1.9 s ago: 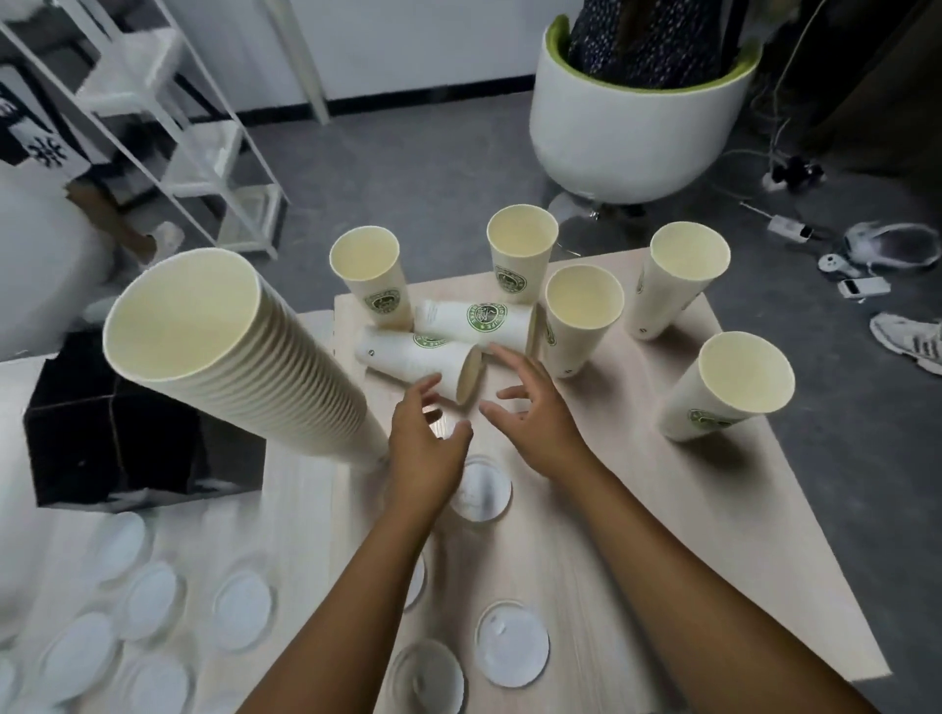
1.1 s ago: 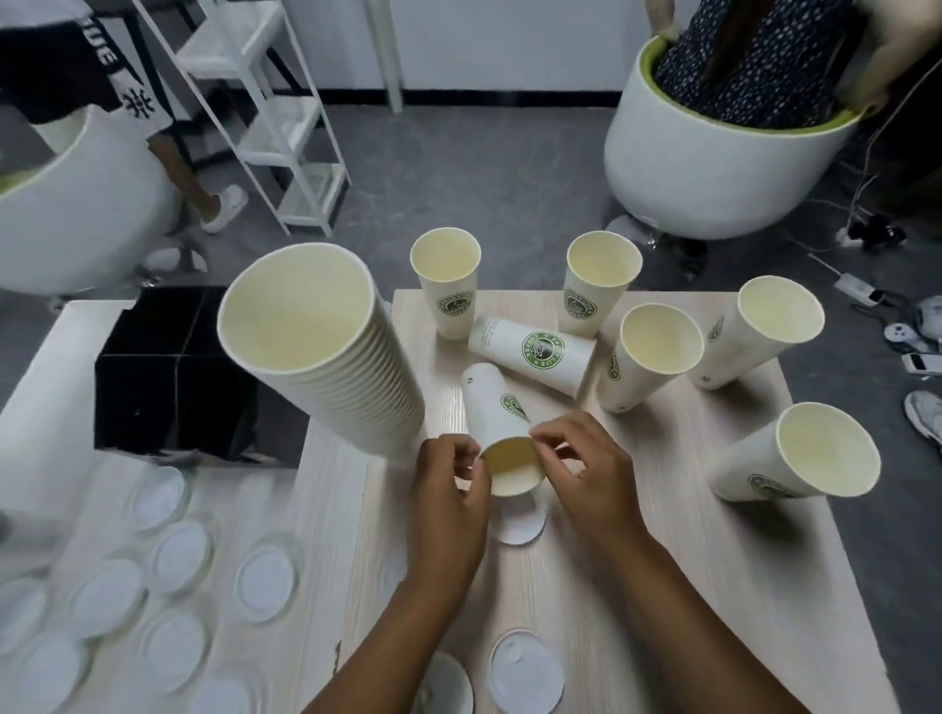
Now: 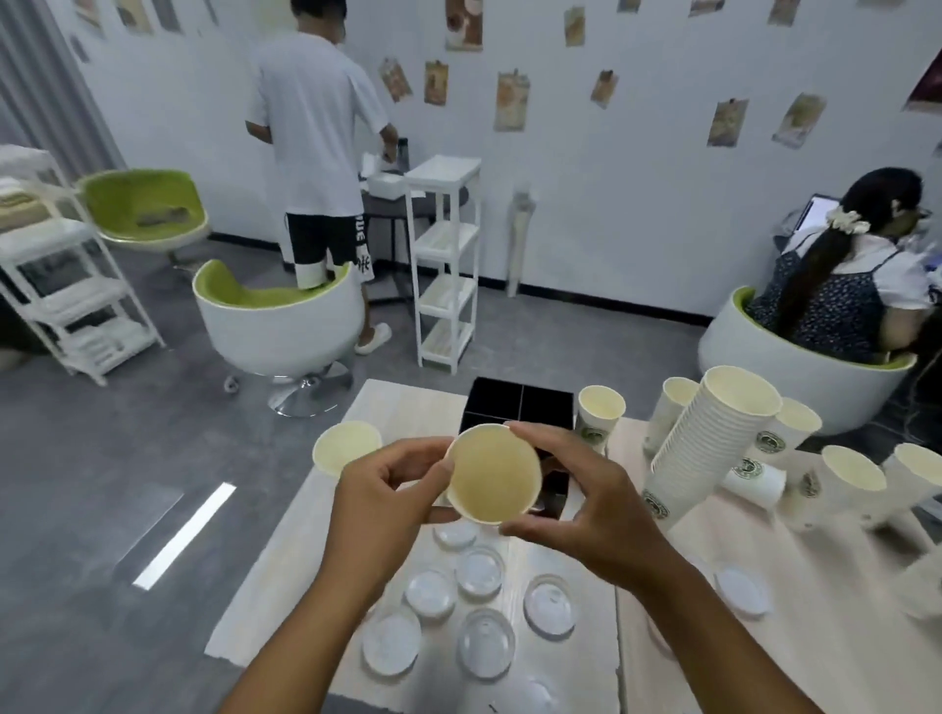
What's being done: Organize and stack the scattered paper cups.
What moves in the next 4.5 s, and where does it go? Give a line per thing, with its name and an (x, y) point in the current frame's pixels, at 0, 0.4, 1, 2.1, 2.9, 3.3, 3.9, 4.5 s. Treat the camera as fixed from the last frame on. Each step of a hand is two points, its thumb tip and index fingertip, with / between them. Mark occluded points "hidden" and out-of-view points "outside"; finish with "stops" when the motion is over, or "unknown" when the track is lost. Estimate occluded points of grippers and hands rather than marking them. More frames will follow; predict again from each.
white paper cup with green logo: (493, 474) (359, 352) (345, 449) (348, 456) stops
white paper cup with green logo: (835, 486) (835, 486) (835, 486) (835, 486) (835, 486) (832, 485) (825, 558) (512, 494)
left hand: (450, 464)/(456, 445) (335, 366)/(312, 294) (333, 460)/(319, 416) (655, 558)/(627, 480) (879, 500)/(857, 444) (850, 500)/(835, 450) (847, 587)/(825, 518) (521, 542)/(483, 467)
right hand: (499, 527)/(513, 421) (357, 357)/(387, 275) (338, 464)/(356, 407) (687, 560)/(713, 497) (885, 514)/(930, 478) (855, 498)/(886, 474) (872, 590)/(891, 530) (526, 539)/(551, 455)

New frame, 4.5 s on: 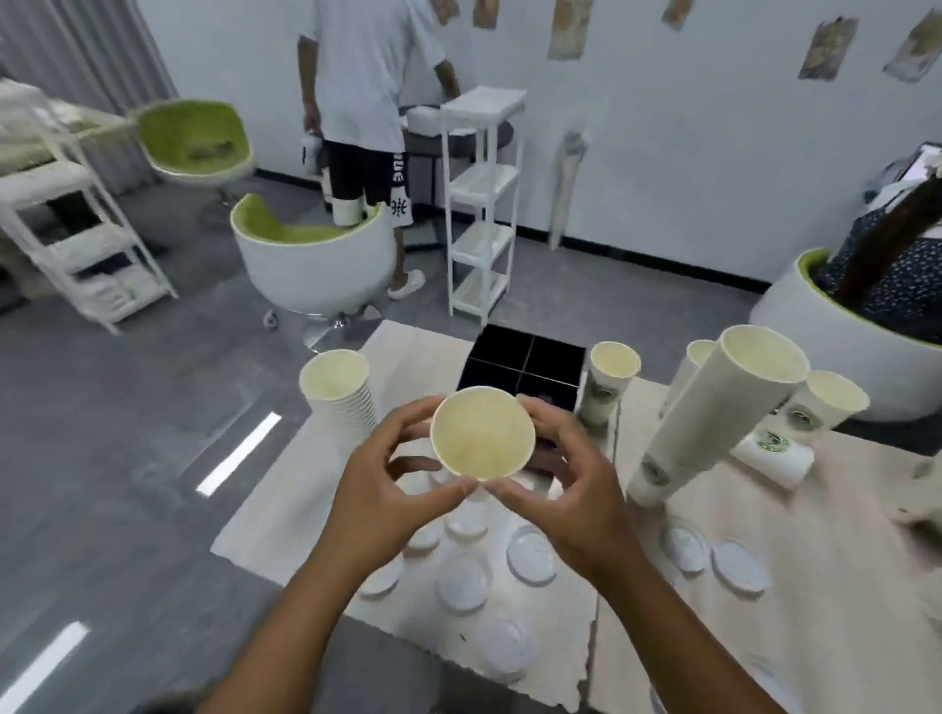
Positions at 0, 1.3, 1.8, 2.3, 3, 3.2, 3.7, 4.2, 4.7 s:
white paper cup with green logo: (483, 436) (341, 384) (351, 380) (351, 380) hidden hidden hidden hidden hidden
white paper cup with green logo: (773, 455) (773, 455) (773, 455) (773, 455) (773, 455) (773, 455) (767, 457) (830, 493) outside
left hand: (477, 482)/(448, 403) (334, 392)/(311, 350) (382, 400)/(348, 331) (693, 491)/(688, 416) (880, 503)/(878, 448) (844, 489)/(837, 443) (804, 496)/(820, 458) (874, 530)/(873, 486) outside
right hand: (483, 480)/(520, 398) (341, 390)/(361, 343) (412, 412)/(445, 340) (736, 498)/(779, 434) (905, 508)/(939, 474) (852, 497)/(898, 466) (786, 502)/(806, 467) (833, 534)/(848, 487) outside

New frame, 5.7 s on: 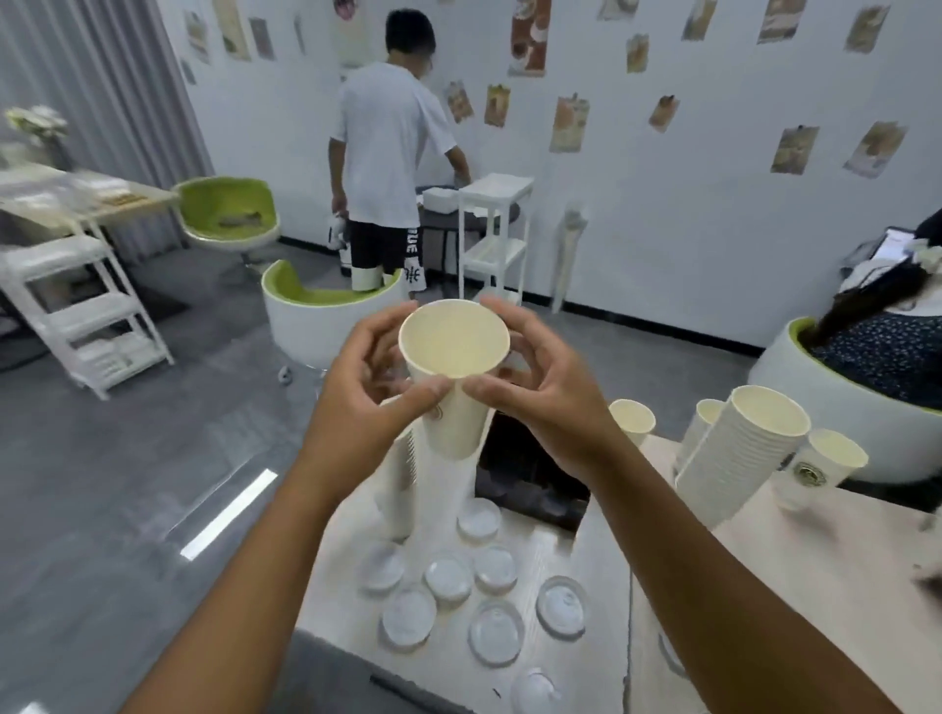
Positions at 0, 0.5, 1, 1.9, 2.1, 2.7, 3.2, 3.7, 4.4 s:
white paper cup with green logo: (455, 372) (373, 368) (387, 426) (389, 422) (389, 422) hidden hidden hidden hidden
white paper cup with green logo: outside outside outside outside outside outside outside outside (774, 553)
left hand: (445, 381)/(420, 311) (368, 367)/(347, 324) (384, 441)/(368, 405) (487, 412)/(460, 352) (623, 443)/(605, 387) outside outside outside (814, 583)/(762, 505)
right hand: (464, 380)/(484, 305) (381, 369)/(391, 320) (395, 441)/(404, 396) (543, 434)/(561, 379) (649, 454)/(674, 399) outside outside outside (793, 587)/(809, 520)

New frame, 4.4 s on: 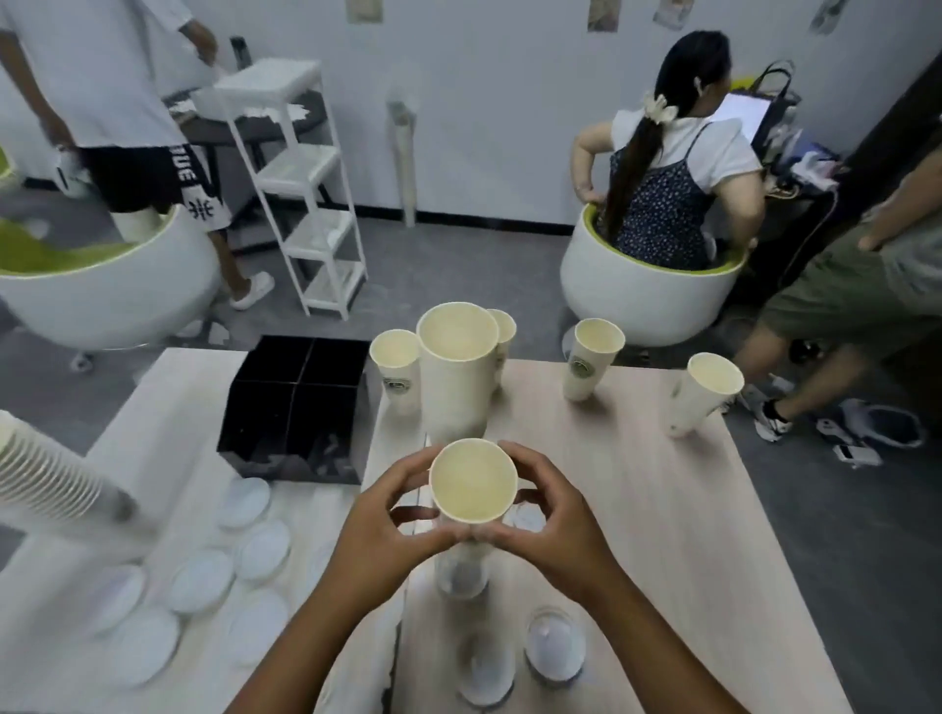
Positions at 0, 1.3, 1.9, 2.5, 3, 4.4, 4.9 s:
white paper cup with green logo: (473, 489) outside outside outside outside hidden hidden
left hand: (477, 527)/(445, 446) outside outside outside outside (725, 407)/(706, 354) (718, 387)/(695, 346)
right hand: (474, 527)/(500, 447) outside outside outside (111, 487)/(140, 369) (729, 411)/(770, 367) (719, 388)/(740, 356)

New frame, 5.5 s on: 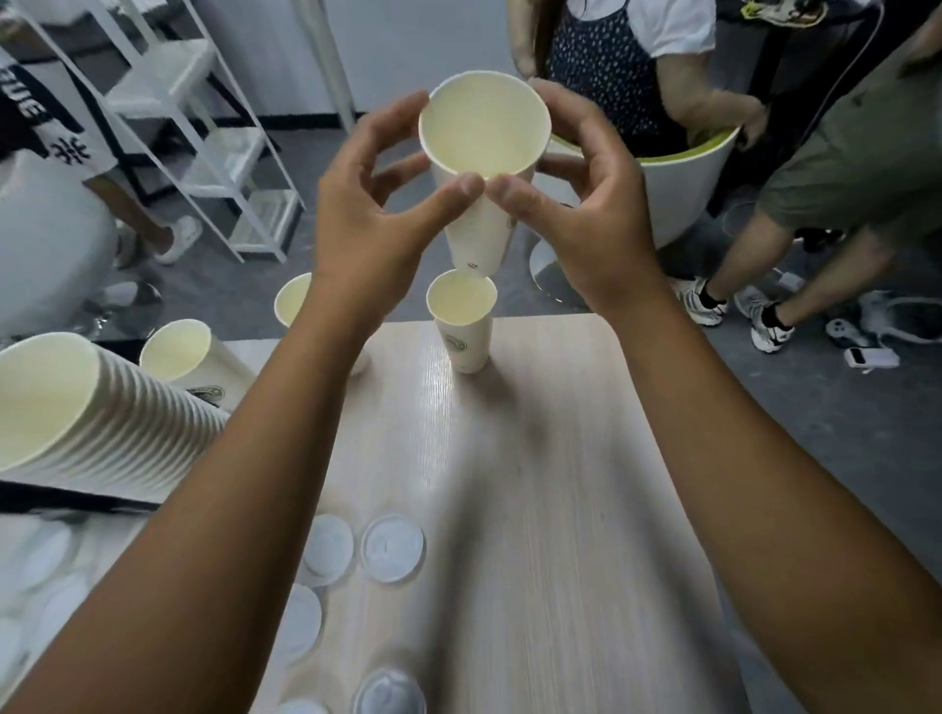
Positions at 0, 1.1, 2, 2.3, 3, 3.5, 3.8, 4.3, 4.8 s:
white paper cup with green logo: (483, 165) (454, 317) (264, 174) (271, 234) (316, 302) (401, 360) (474, 515) (477, 553) (342, 595)
white paper cup with green logo: (464, 319) (464, 319) (280, 232) (286, 276) hidden hidden hidden hidden hidden
white paper cup with green logo: (303, 309) (303, 309) (303, 309) (303, 309) (303, 309) (404, 403) hidden hidden hidden
left hand: (472, 178)/(419, 115) (445, 335)/(418, 291) (238, 179)/(194, 158) (240, 237)/(212, 214) (282, 313)/(266, 290) (366, 384)/(346, 343) (466, 573)/(422, 490) (479, 612)/(441, 514) (323, 697)/(268, 560)
right hand: (495, 176)/(541, 106) (459, 335)/(479, 275) (273, 180)/(290, 108) (275, 243)/(289, 185) (323, 319)/(329, 263) (404, 381)/(422, 312) (474, 571)/(503, 470) (475, 607)/(501, 505) (339, 686)/(369, 533)

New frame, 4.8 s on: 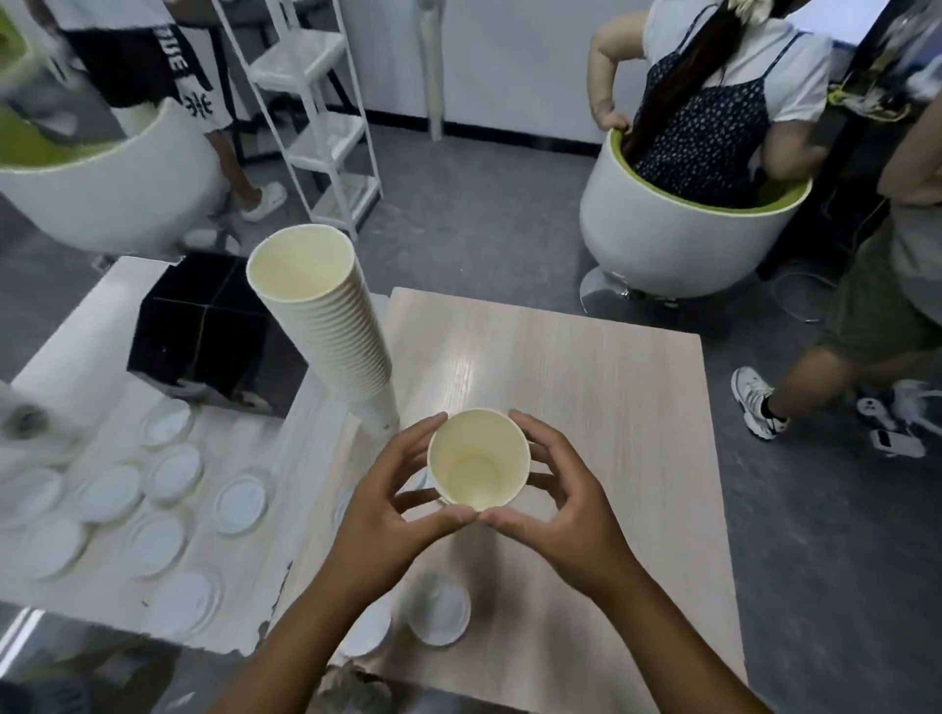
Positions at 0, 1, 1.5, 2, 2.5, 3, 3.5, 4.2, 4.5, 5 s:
white paper cup with green logo: (478, 461) outside outside outside stops
white paper cup with green logo: (336, 297) (336, 297) (336, 297) (336, 297) (336, 297) (336, 297) (336, 297) (313, 253) (132, 111) outside
left hand: (476, 509)/(442, 416) outside outside outside outside outside (265, 278)/(244, 211) (306, 268)/(287, 204) (126, 140)/(72, 19) outside
right hand: (478, 514)/(511, 417) outside outside outside outside (44, 197)/(36, 50) (341, 224)/(342, 172) (316, 267)/(321, 211) (118, 122)/(110, 23) outside

